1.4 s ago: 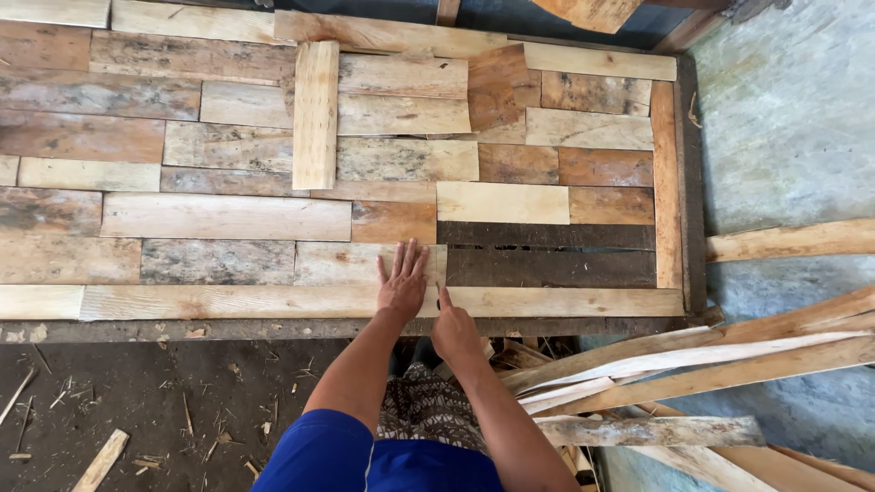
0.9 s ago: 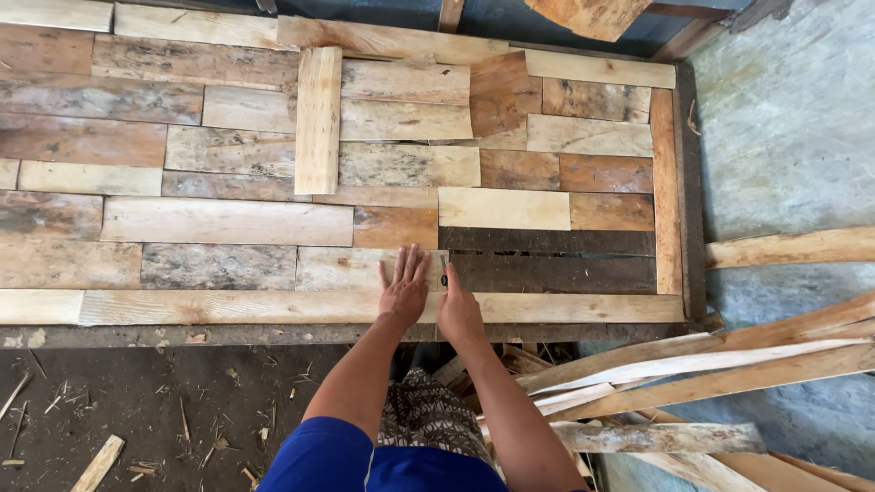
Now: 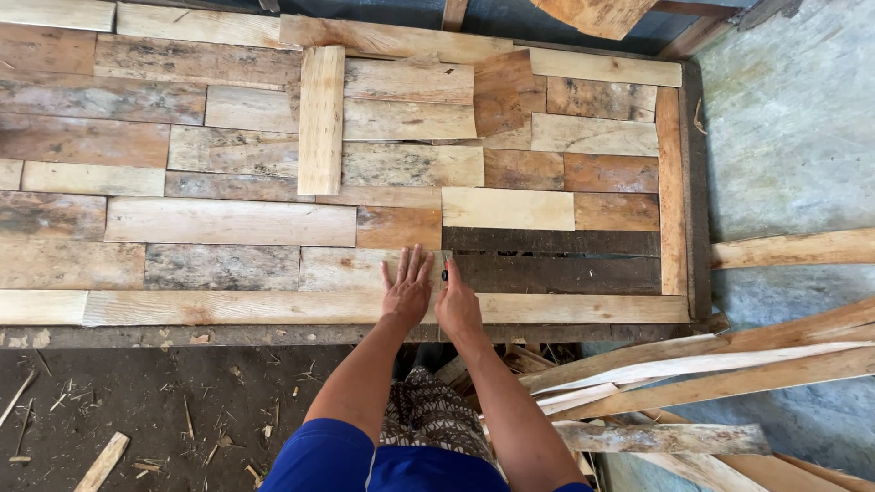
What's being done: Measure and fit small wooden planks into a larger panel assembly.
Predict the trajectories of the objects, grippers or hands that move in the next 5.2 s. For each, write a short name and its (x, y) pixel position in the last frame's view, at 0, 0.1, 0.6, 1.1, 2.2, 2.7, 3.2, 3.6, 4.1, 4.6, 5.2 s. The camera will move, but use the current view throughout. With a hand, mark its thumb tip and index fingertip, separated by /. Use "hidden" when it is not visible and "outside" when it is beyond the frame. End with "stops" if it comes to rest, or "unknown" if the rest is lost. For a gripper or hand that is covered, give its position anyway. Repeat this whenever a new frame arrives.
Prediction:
red utility knife: (446, 273) (446, 273) (445, 267) (444, 285) (451, 308) (457, 279) (448, 282) (464, 264) (454, 245) (456, 243) (445, 253)
right hand: (443, 290)/(453, 260) (443, 290)/(453, 258) (441, 283)/(452, 255) (442, 306)/(454, 272) (455, 321)/(458, 297) (449, 294)/(461, 292) (438, 288)/(448, 283) (454, 272)/(462, 266) (452, 256)/(462, 244) (458, 255)/(463, 240) (437, 262)/(452, 254)

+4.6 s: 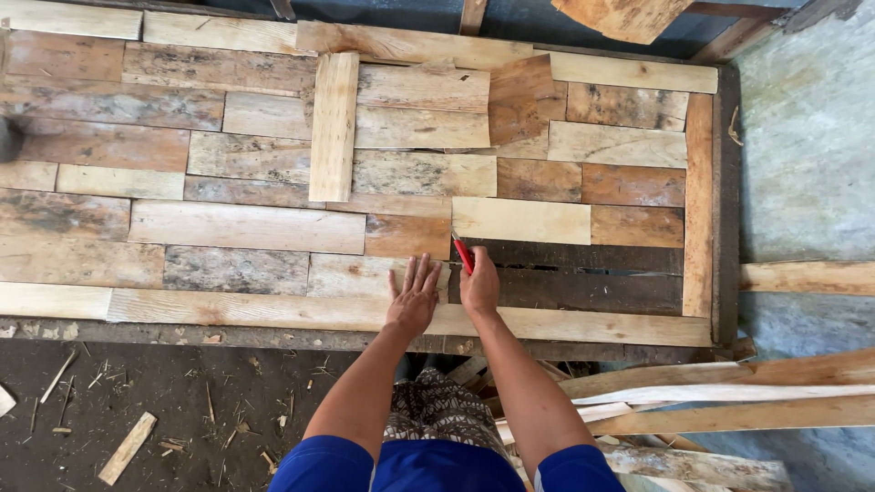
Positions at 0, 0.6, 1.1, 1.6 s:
right hand: (465, 266)/(471, 252) (444, 272)/(459, 264) (468, 261)/(477, 255) (472, 266)/(477, 256)

